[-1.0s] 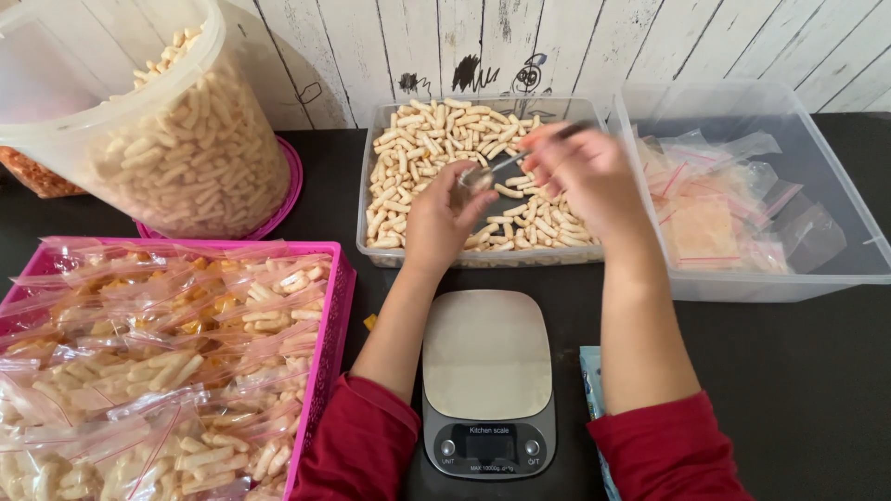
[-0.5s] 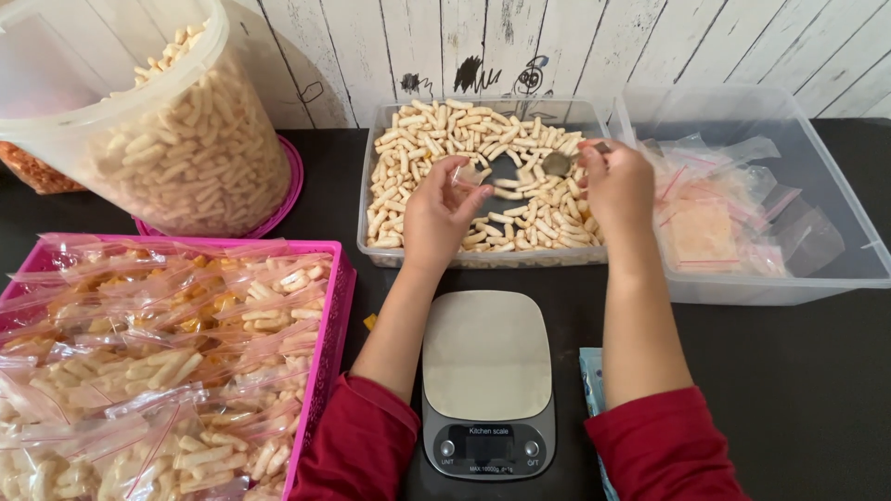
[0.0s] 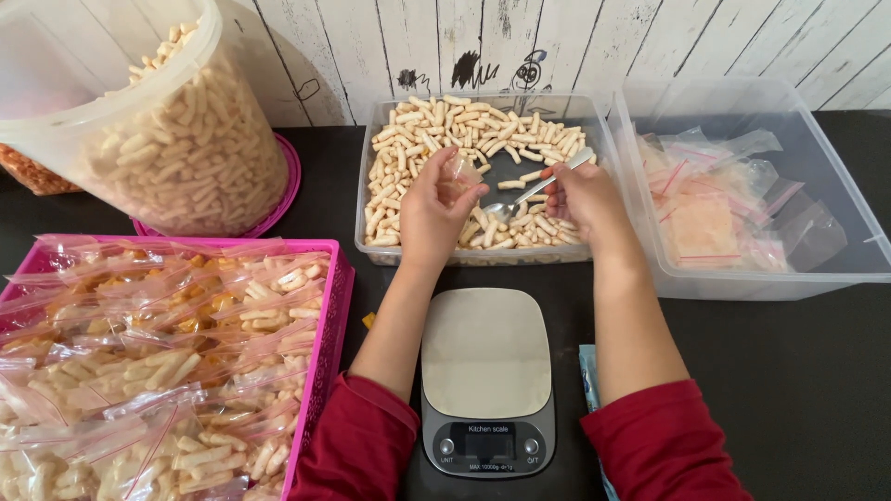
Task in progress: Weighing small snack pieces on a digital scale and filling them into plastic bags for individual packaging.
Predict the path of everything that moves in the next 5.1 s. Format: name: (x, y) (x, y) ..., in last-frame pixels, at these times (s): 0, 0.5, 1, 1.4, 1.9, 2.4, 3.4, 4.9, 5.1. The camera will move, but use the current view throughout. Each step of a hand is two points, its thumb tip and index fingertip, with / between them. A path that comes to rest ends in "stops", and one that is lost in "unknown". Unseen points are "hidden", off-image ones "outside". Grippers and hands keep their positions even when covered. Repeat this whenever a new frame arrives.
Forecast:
metal spoon: (539, 186) (576, 136) (517, 152) (542, 157) (530, 187) (573, 148) (559, 130) (543, 138) (547, 146)
left hand: (487, 187)/(453, 152) (500, 197)/(459, 154) (504, 197)/(471, 154) (483, 182)/(450, 151) (485, 186)/(451, 152) (493, 189)/(454, 148) (484, 183)/(450, 147) (499, 203)/(460, 149) (501, 204)/(460, 148)
right hand: (561, 166)/(545, 176) (616, 113)/(596, 124) (526, 142)/(517, 145) (580, 135)/(563, 146) (549, 167)/(535, 186) (609, 130)/(587, 136) (596, 112)/(575, 117) (580, 110)/(557, 123) (589, 118)/(567, 132)

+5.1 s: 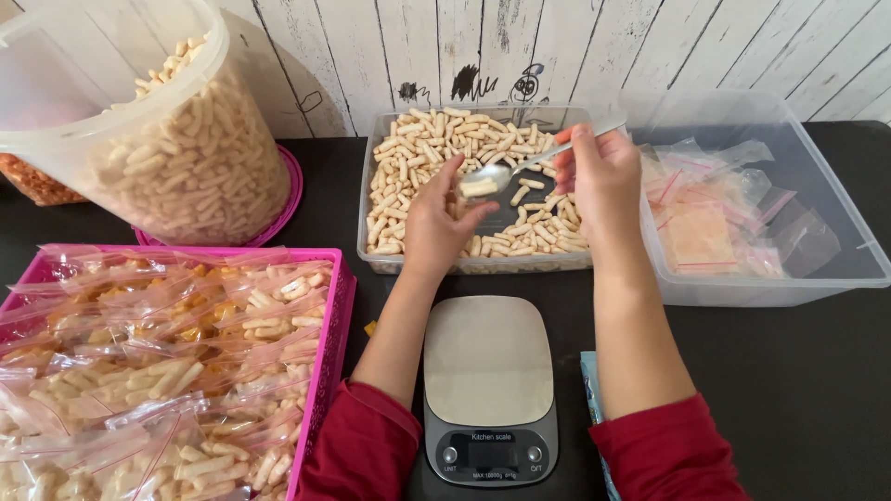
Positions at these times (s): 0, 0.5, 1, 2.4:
metal spoon: (543, 154) (544, 167) (503, 225) (503, 225)
small clear plastic bag: (459, 200) (447, 203) (438, 197) (483, 319)
left hand: (499, 211)/(458, 158) (469, 191)/(447, 165) (470, 187)/(426, 160) (482, 291)/(474, 278)
right hand: (583, 128)/(562, 141) (571, 144)/(556, 153) (516, 270)/(498, 235) (508, 291)/(511, 287)

